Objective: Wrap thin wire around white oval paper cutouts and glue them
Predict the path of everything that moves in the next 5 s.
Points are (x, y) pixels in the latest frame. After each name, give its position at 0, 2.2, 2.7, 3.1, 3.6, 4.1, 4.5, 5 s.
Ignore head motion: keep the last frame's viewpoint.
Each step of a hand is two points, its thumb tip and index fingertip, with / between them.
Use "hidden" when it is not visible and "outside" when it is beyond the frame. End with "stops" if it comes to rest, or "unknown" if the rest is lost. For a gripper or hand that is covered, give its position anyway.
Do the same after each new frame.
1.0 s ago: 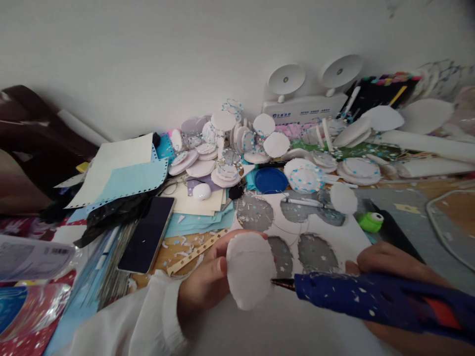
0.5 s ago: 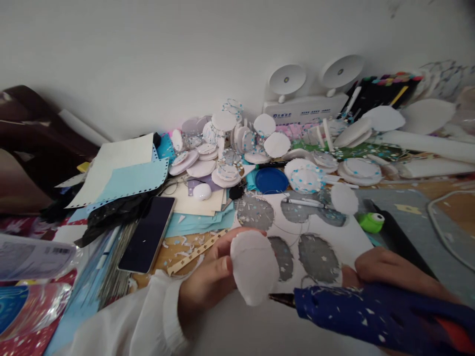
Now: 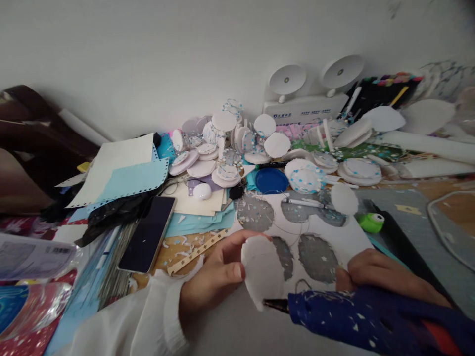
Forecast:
white oval paper cutout: (262, 271) (242, 253) (241, 251) (240, 257) (242, 260) (245, 263) (246, 270) (251, 280)
thin silver wire: (286, 231) (286, 231) (286, 231) (294, 235) (307, 241) (324, 250) (311, 304) (313, 291)
left hand: (242, 270)/(266, 241) (225, 235)/(251, 231) (222, 233)/(249, 229) (220, 235)/(252, 236) (222, 238)/(253, 240) (222, 251)/(256, 234) (219, 262)/(261, 238) (221, 274)/(268, 243)

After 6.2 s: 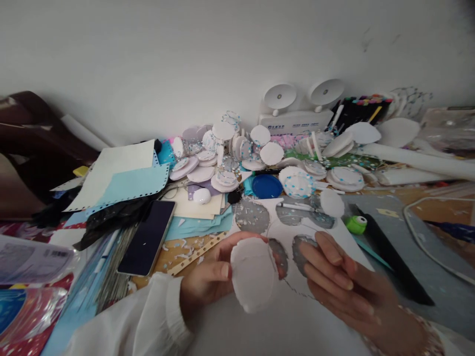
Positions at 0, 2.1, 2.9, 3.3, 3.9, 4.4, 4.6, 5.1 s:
white oval paper cutout: (254, 274) (249, 262) (247, 261) (250, 263) (255, 263) (259, 268) (259, 270) (260, 272)
thin silver wire: (297, 275) (304, 274) (305, 277) (300, 271) (295, 263) (281, 297) (280, 300) (277, 296)
left hand: (230, 272)/(266, 241) (228, 260)/(259, 236) (226, 252)/(262, 236) (230, 254)/(262, 235) (243, 276)/(259, 234) (253, 289)/(262, 237) (254, 297)/(262, 238) (253, 301)/(261, 240)
right hand: (349, 262)/(343, 268) (339, 247)/(336, 271) (335, 236)/(334, 256) unknown

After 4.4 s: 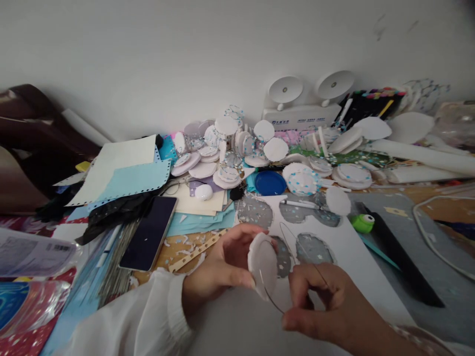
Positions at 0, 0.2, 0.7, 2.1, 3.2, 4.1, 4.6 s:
white oval paper cutout: (263, 266) (263, 268) (264, 270) (260, 269) (258, 269) (262, 279) (257, 275)
thin silver wire: (286, 297) (284, 299) (280, 295) (279, 287) (279, 301) (277, 306) (265, 291)
left hand: (256, 288)/(266, 234) (257, 296)/(266, 235) (257, 300)/(264, 237) (247, 266)/(269, 241) (236, 247)/(272, 247) (243, 240)/(284, 273) (240, 234)/(283, 270)
right hand: (276, 320)/(307, 325) (271, 320)/(305, 322) (269, 310)/(302, 315) (289, 293)/(281, 305) (300, 314)/(284, 326) (290, 320)/(287, 321) (308, 297)/(286, 319)

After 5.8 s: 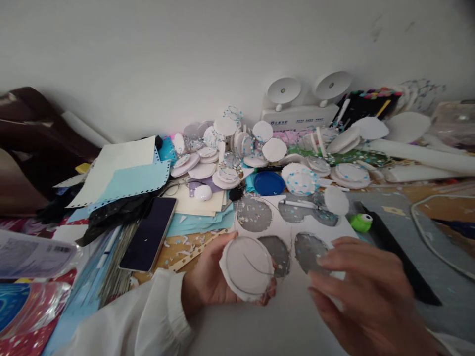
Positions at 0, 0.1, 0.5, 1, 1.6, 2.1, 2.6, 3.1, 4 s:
white oval paper cutout: (247, 267) (243, 264) (252, 276) (246, 259) (246, 264) (246, 266) (245, 268) (245, 269) (259, 284)
thin silver wire: (252, 272) (249, 267) (254, 278) (251, 264) (252, 268) (250, 270) (250, 272) (250, 274) (262, 289)
left hand: (233, 231)/(274, 270) (229, 228)/(273, 264) (238, 235)/(279, 273) (234, 230)/(274, 254) (228, 233)/(273, 250) (224, 234)/(273, 251) (222, 235)/(269, 249) (222, 239)/(267, 251) (233, 253)/(277, 258)
right hand: (319, 272)/(305, 282) (319, 260)/(310, 261) (296, 263)/(284, 259) (307, 275)/(299, 280) (310, 299)/(279, 287) (307, 306)/(277, 291) (302, 310)/(274, 291) (302, 306)/(270, 290) (301, 300)/(270, 295)

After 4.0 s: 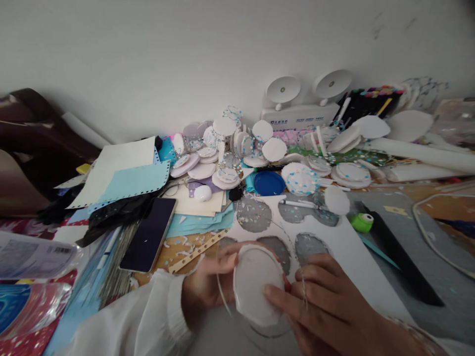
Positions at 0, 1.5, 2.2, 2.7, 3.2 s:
white oval paper cutout: (258, 285) (256, 298) (260, 301) (271, 299) (267, 308)
thin silver wire: (261, 291) (259, 302) (263, 305) (271, 303) (267, 311)
left hand: (232, 255)/(276, 259) (225, 272)/(277, 263) (232, 290)/(275, 263) (242, 274)/(270, 256) (271, 279)/(265, 285)
right hand: (300, 301)/(269, 296) (297, 303)/(311, 345) (281, 310)/(285, 311) (283, 286)/(309, 293) (284, 302)/(302, 301)

